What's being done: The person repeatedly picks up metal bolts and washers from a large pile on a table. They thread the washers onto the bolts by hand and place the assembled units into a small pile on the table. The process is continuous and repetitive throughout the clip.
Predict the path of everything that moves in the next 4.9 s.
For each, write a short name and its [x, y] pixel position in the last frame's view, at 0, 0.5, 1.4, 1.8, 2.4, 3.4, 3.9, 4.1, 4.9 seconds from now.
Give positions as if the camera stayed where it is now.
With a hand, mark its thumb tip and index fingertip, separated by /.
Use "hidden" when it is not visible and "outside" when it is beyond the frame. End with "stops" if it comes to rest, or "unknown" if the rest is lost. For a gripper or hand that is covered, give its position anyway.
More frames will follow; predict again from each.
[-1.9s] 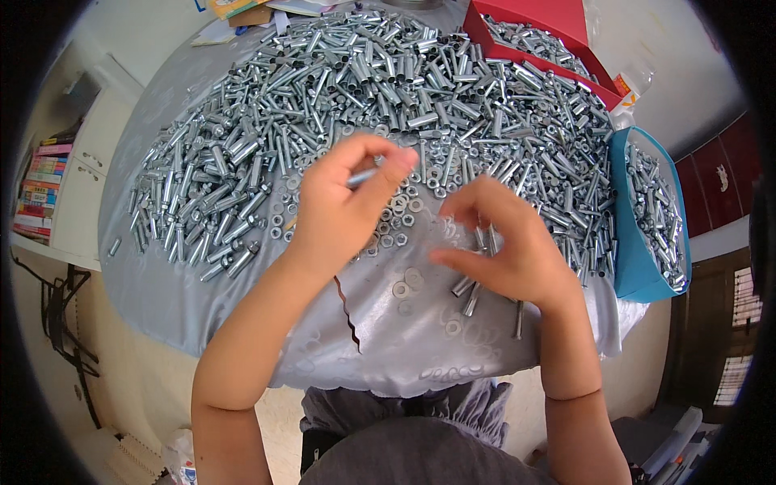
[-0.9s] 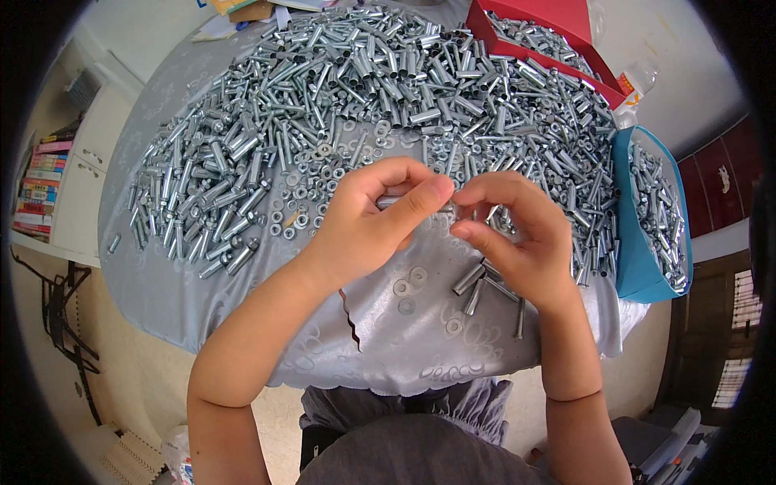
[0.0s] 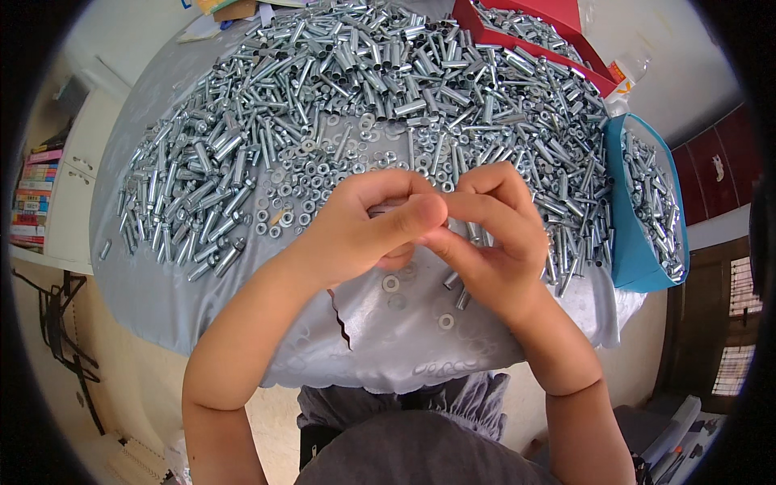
sleeved anchor bolt: [386, 209] [352, 180] [302, 139] [274, 115] [298, 115] [401, 191] [356, 171] [341, 161] [335, 156]
left hand: [439, 204]/[436, 219] [402, 184]/[399, 205] [300, 111]/[310, 143] [271, 96]/[282, 119] [294, 100]/[306, 122] [401, 175]/[401, 200] [398, 157]/[399, 182] [383, 141]/[385, 166] [375, 134]/[376, 158]
right hand: [424, 232]/[430, 199] [404, 262]/[397, 173] [418, 285]/[410, 267] [430, 182]/[433, 109] [377, 153]/[369, 141] [419, 181]/[416, 173] [419, 185]/[412, 165] [409, 194]/[404, 176] [387, 254]/[386, 240]

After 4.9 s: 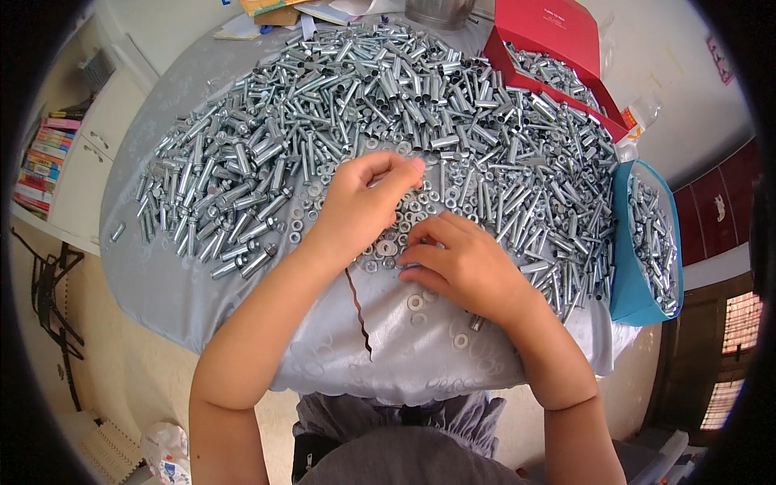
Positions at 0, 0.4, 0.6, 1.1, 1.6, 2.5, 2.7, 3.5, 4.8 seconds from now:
sleeved anchor bolt: [378, 178] [381, 180] [380, 180] [436, 204] [440, 207] [435, 218] [394, 178] [400, 183] [414, 211]
small lock washer: hidden hidden [436, 225] [447, 205] [448, 205] [440, 217] [409, 171] hidden hidden
hex nut: hidden hidden hidden hidden hidden hidden [386, 266] [390, 267] [442, 211]
left hand: [419, 163]/[415, 185] [419, 165]/[417, 187] [420, 166]/[417, 191] [436, 185]/[434, 204] [439, 188]/[439, 211] [439, 186]/[437, 212] [400, 157]/[408, 177] [408, 162]/[414, 180] [423, 183]/[426, 204]
right hand: [414, 274]/[415, 261] [412, 269]/[409, 256] [444, 233]/[446, 216] [452, 215]/[458, 204] [452, 213]/[459, 203] [438, 227]/[444, 208] [433, 245]/[433, 225] [402, 279]/[403, 261] [438, 228]/[448, 203]

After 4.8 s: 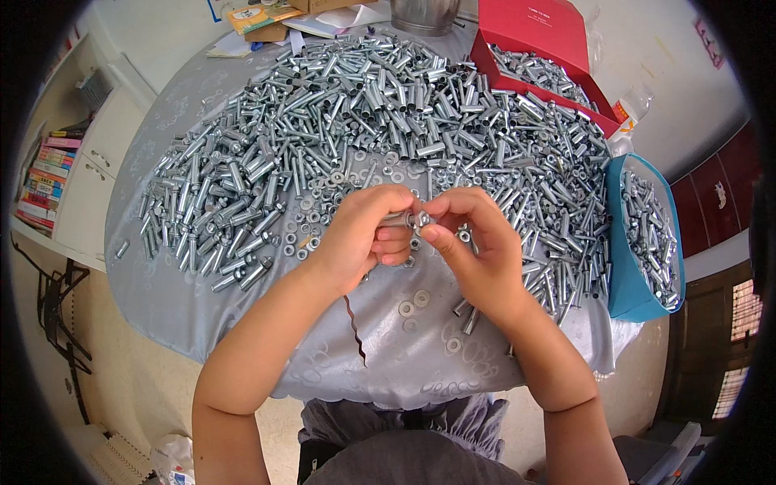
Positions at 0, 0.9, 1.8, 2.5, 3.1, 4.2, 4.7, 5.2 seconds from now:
sleeved anchor bolt: [399, 221] [412, 226] [410, 231] [415, 231] [413, 229] [411, 229] [395, 200] hidden
hex nut: [424, 219] [425, 228] [426, 233] [428, 234] [423, 234] [420, 230] [406, 207] hidden
left hand: [406, 193]/[410, 213] [411, 189]/[414, 213] [409, 184]/[414, 213] [416, 192]/[419, 219] [416, 190]/[419, 215] [416, 199]/[416, 208] [368, 167]/[379, 183] [189, 138]/[217, 128]
right hand: [423, 236]/[431, 211] [430, 233]/[432, 253] [421, 248]/[436, 279] [424, 249]/[440, 279] [423, 245]/[438, 262] [420, 236]/[424, 250] [437, 213]/[444, 256] [475, 187]/[479, 223]

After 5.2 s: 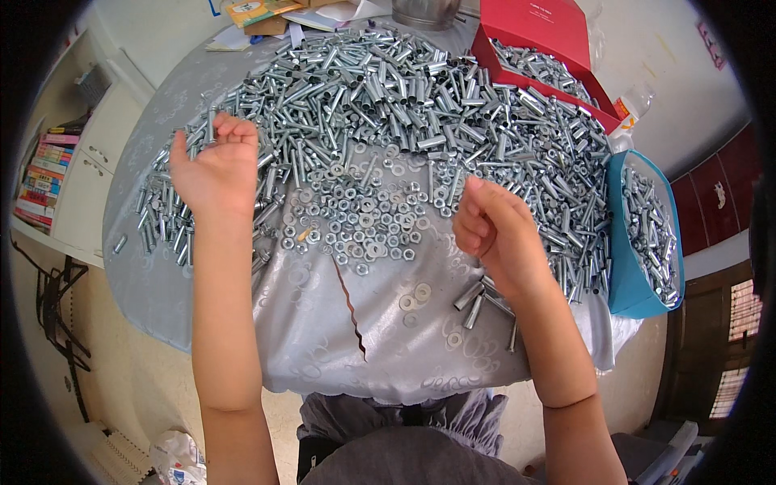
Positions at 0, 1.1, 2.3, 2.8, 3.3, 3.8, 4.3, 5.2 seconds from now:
long threaded bolt: hidden [375, 178] [386, 164] [426, 196] [429, 194] [416, 183] [439, 201] [418, 180]
metal sleeve tube: [468, 295] [468, 295] [465, 294] [491, 181] [468, 181] [439, 187] [433, 202] hidden
left hand: [187, 131]/[215, 121] [375, 186]/[371, 162] [381, 169]/[377, 140] [415, 198]/[411, 161] [419, 197]/[411, 160] [404, 169]/[400, 153] [424, 184]/[434, 171] [409, 175]/[419, 193]
right hand: [476, 179]/[481, 216] [557, 142]/[552, 167] [469, 307]/[460, 292] [499, 184]/[496, 170] [488, 181]/[481, 170] [458, 200]/[458, 188] [448, 209]/[451, 202] [447, 213]/[451, 218]

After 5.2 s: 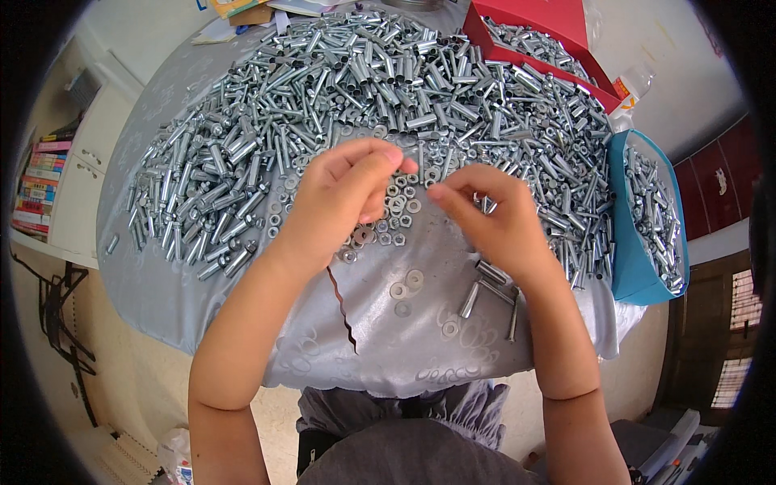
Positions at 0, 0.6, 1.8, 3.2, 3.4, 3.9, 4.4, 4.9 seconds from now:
long threaded bolt: [406, 159] [398, 149] [431, 204] [387, 155] [338, 129] [302, 109] [296, 104] [307, 109]
metal sleeve tube: hidden hidden hidden hidden [329, 138] [295, 118] [292, 112] [302, 117]
flat metal washer: hidden [417, 220] [438, 206] [391, 153] [345, 122] [306, 105] hidden hidden
handful of washers: hidden hidden hidden hidden [402, 174] [402, 174] [381, 158] [381, 193]
left hand: [395, 153]/[408, 173] [385, 144]/[394, 159] [424, 193]/[420, 208] [379, 141]/[391, 166] [329, 114]/[346, 135] [296, 97]/[311, 112] [288, 96]/[310, 106] [298, 97]/[317, 111]
right hand: [439, 194]/[445, 200] [428, 233]/[430, 216] [445, 213]/[452, 200] [438, 201]/[443, 177] [432, 202]/[431, 181] [411, 215]/[406, 161] [344, 206]/[372, 119] [348, 227]/[354, 162]

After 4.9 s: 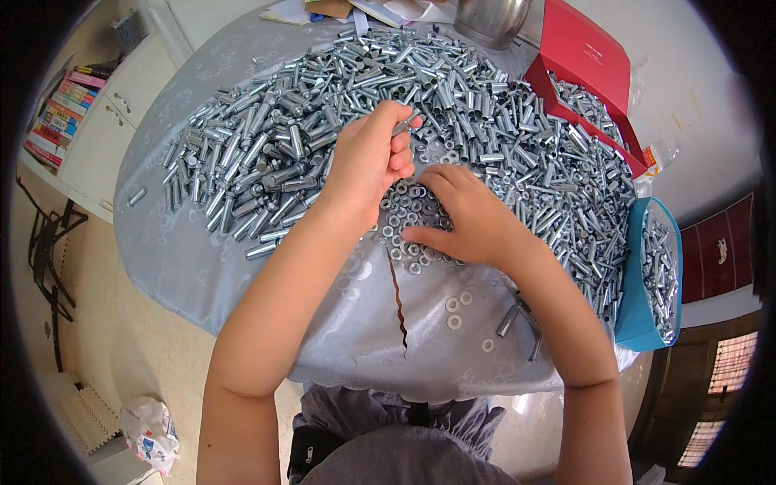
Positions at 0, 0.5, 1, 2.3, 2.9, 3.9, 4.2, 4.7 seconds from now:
long threaded bolt: [407, 121] [405, 124] [410, 125] [423, 136] [456, 160] [488, 221] [498, 226] [498, 223]
metal sleeve tube: [400, 127] [399, 128] [404, 131] [416, 141] hidden hidden hidden hidden
handful of washers: [439, 212] [450, 234] [476, 260] stops
small lock washer: hidden hidden hidden [480, 241] hidden [492, 236] [500, 227] [499, 224]
left hand: [403, 108]/[413, 126] [407, 112]/[413, 130] [410, 114]/[418, 132] [425, 124]/[429, 142] [451, 153]/[450, 171] [487, 212]/[485, 217] [495, 221]/[491, 230] [498, 219]/[487, 230]
right hand: [412, 238]/[426, 179] [434, 237]/[454, 225] [506, 181]/[505, 206] [488, 244]/[483, 240] [506, 240]/[505, 227] [499, 239]/[500, 233] [509, 230]/[500, 229] [509, 229]/[501, 229]

